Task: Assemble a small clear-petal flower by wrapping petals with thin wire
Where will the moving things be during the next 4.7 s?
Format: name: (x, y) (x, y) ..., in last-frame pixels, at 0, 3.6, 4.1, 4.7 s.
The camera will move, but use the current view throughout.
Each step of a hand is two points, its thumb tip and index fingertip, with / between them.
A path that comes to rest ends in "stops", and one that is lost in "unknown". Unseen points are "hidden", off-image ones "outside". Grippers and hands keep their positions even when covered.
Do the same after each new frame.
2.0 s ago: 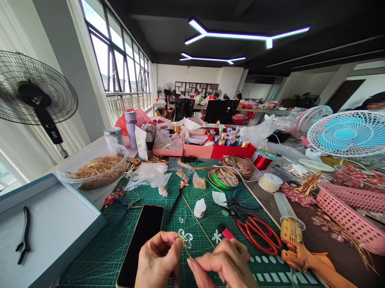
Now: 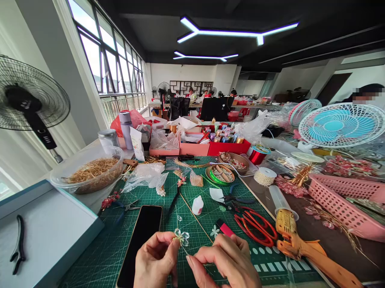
clear-petal flower with thin wire stem: (182, 238) (193, 253) stops
left hand: (182, 235)/(178, 243) (186, 249)/(187, 253) (184, 256)/(188, 259) (188, 257)/(191, 259)

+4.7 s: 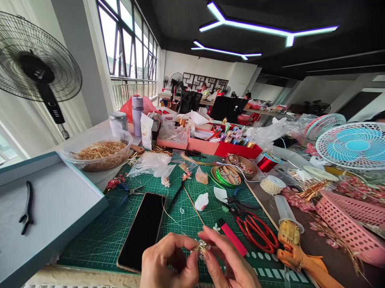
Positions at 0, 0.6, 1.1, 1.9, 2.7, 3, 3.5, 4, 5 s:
clear-petal flower with thin wire stem: (202, 247) (199, 247) (194, 250) (187, 258) (189, 277) (191, 277) (192, 267) (192, 257) (179, 227)
left hand: (193, 249)/(195, 252) (204, 257)/(200, 252) (201, 260)/(197, 252) (199, 261)/(188, 258) (201, 273)/(189, 271) (201, 276)/(188, 272) (201, 272)/(193, 263) (190, 262)/(191, 254) (183, 229)/(179, 225)
right hand: (208, 249)/(205, 232) (204, 243)/(201, 246) (201, 251)/(199, 250) (209, 263)/(203, 242) (218, 262)/(208, 275) (209, 272)/(207, 277) (246, 196)/(240, 202) (203, 224)/(184, 213) (188, 247)/(179, 236)

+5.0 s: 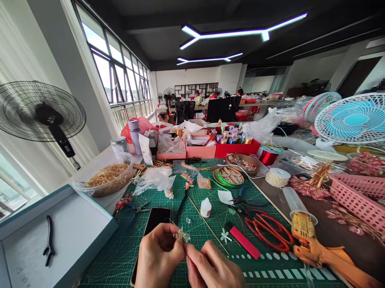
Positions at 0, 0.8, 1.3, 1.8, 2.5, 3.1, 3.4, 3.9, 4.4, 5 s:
clear-petal flower with thin wire stem: (182, 237) (190, 246) (191, 259) outside outside (188, 255) (187, 256) (186, 246) (187, 247) (195, 260)
left hand: (186, 238)/(181, 234) (198, 244)/(192, 251) (195, 257)/(194, 264) outside outside/(195, 271) (192, 256)/(188, 254) (192, 255)/(186, 253) (190, 243)/(182, 245) (188, 248)/(183, 244) (197, 265)/(193, 255)
right hand: (192, 256)/(183, 246) (198, 241)/(200, 254) unknown

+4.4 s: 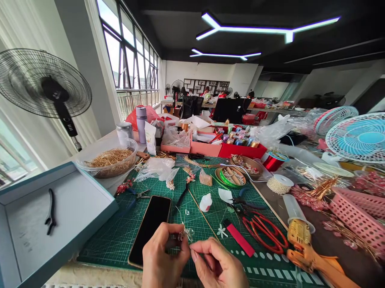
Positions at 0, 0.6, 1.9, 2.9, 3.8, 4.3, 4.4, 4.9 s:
clear-petal flower with thin wire stem: (187, 235) (194, 248) (188, 253) (188, 258) (194, 259) (191, 247) (190, 244) (189, 241)
left hand: (187, 236)/(183, 232) (195, 253)/(192, 243) (186, 237)/(190, 248) (187, 241)/(192, 254) (192, 257)/(196, 263) (196, 246)/(193, 253) (192, 242)/(191, 248) (193, 247)/(190, 241)
right hand: (193, 248)/(190, 254) (195, 226)/(198, 235) (199, 249)/(190, 254) (202, 251)/(195, 257) (198, 239)/(198, 247) (202, 234)/(201, 246) (206, 246)/(204, 252) (199, 248)/(192, 250)

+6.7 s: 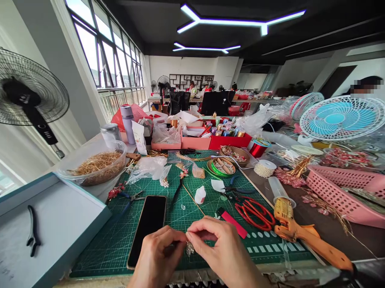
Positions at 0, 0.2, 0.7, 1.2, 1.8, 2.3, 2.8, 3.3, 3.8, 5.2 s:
clear-petal flower with thin wire stem: (189, 248) (191, 248) (181, 243) (182, 231) (183, 247) (197, 255) (194, 255) (189, 256) (187, 251) (187, 244)
left hand: (182, 242)/(188, 247) (188, 241)/(191, 246) (187, 242)/(189, 243) (184, 238)/(182, 241) (192, 252)/(186, 256) (194, 256)/(192, 259) (190, 252)/(189, 259) (186, 255)/(185, 259) (187, 254)/(183, 256) (182, 247)/(184, 255)
right hand: (190, 233)/(187, 241) (187, 226)/(186, 231) (201, 249)/(188, 228) (178, 250)/(173, 259) (195, 277)/(183, 254) (192, 276)/(188, 251) (201, 270)/(199, 247) (207, 245)/(202, 249) (187, 261)/(184, 239) (200, 251)/(195, 256)

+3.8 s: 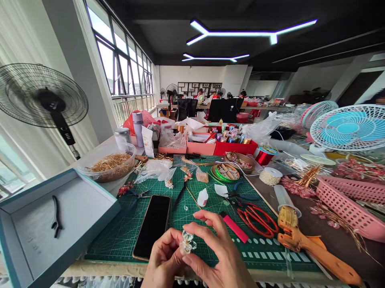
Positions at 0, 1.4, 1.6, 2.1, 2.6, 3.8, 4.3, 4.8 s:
clear-petal flower with thin wire stem: (187, 242) (188, 237) (188, 237) (185, 237) (182, 235) (184, 249) (166, 230) (184, 238)
right hand: (187, 251)/(185, 231) (199, 244)/(195, 247) (199, 244)/(193, 247) (199, 242)/(191, 244) (190, 239)/(188, 249) (184, 233)/(183, 239) (167, 257)/(170, 270) (212, 282)/(208, 237)

